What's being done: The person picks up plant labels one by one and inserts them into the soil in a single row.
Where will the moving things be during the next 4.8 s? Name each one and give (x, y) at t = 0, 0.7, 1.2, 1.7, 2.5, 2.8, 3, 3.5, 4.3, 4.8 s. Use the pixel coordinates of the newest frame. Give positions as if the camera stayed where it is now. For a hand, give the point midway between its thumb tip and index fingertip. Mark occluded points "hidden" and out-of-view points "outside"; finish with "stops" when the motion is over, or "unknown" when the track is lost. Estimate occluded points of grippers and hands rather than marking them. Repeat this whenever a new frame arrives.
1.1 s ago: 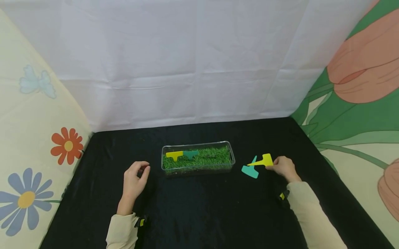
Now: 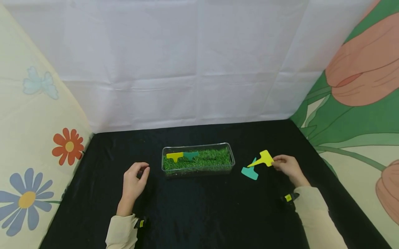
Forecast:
yellow T-shaped plant label: (264, 159) (262, 155) (261, 150) (257, 147) (248, 146) (243, 146) (241, 146) (235, 147) (229, 149) (228, 150)
left hand: (157, 167) (156, 168) (157, 168) (157, 168) (179, 159) (192, 155) (197, 153) (207, 150) (224, 149) (228, 149)
right hand: (281, 162) (281, 156) (278, 150) (275, 146) (265, 144) (260, 144) (258, 144) (252, 145) (246, 146) (244, 147)

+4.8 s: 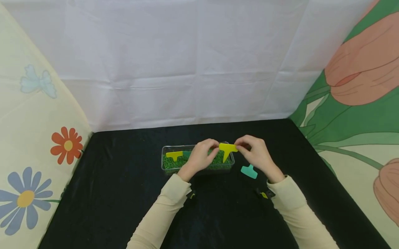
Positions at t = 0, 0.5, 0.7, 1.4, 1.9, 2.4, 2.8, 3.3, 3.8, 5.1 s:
yellow T-shaped plant label: (228, 149) (226, 150) (225, 150) (224, 149) (220, 148) (216, 146) (212, 146) (207, 148) (204, 150) (203, 152)
left hand: (228, 149) (227, 149) (227, 149) (216, 149) (189, 149) (166, 149) (157, 152) (153, 154) (153, 155) (155, 157)
right hand: (244, 146) (239, 148) (237, 148) (236, 147) (231, 145) (227, 143) (223, 143) (217, 145) (214, 147) (212, 150)

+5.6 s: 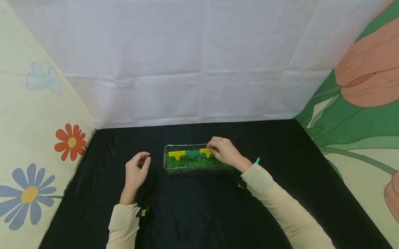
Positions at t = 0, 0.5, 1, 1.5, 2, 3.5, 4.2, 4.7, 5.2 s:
teal T-shaped plant label: (257, 161) (257, 161) (257, 161) (257, 161) (257, 161) (257, 161) (257, 161) (257, 161) (255, 171)
right hand: (215, 150) (216, 152) (216, 152) (216, 152) (216, 152) (247, 151) (261, 154) (266, 156) (267, 159)

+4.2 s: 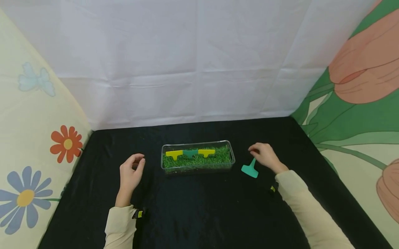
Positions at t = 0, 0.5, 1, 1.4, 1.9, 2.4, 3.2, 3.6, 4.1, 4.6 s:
teal T-shaped plant label: (251, 169) (251, 169) (250, 167) (249, 167) (250, 166) (246, 161) (246, 152) (246, 149) (245, 146) (241, 147)
left hand: (151, 158) (151, 158) (150, 159) (151, 159) (150, 160) (151, 160) (151, 159) (152, 159) (155, 158) (160, 155)
right hand: (258, 151) (263, 154) (264, 157) (264, 157) (264, 160) (264, 160) (267, 160) (266, 157) (261, 152) (254, 149)

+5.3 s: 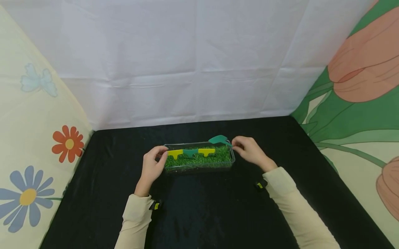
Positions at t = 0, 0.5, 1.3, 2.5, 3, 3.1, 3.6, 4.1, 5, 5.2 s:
left hand: (176, 151) (190, 148) (208, 142) (214, 143) stops
right hand: (241, 148) (236, 148) (235, 149) (234, 149) (234, 150) (234, 150) (234, 152) (233, 150) (228, 142) (227, 143)

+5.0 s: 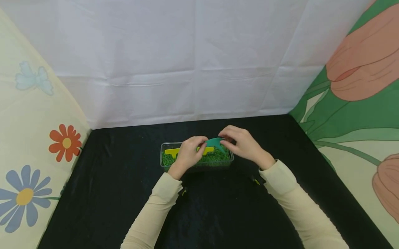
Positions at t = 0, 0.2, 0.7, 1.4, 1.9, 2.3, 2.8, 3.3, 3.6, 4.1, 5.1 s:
left hand: (216, 143) (217, 143) (217, 143) (217, 142) (202, 142) (178, 142) (152, 147) (138, 157) (135, 160) (136, 162) (133, 163)

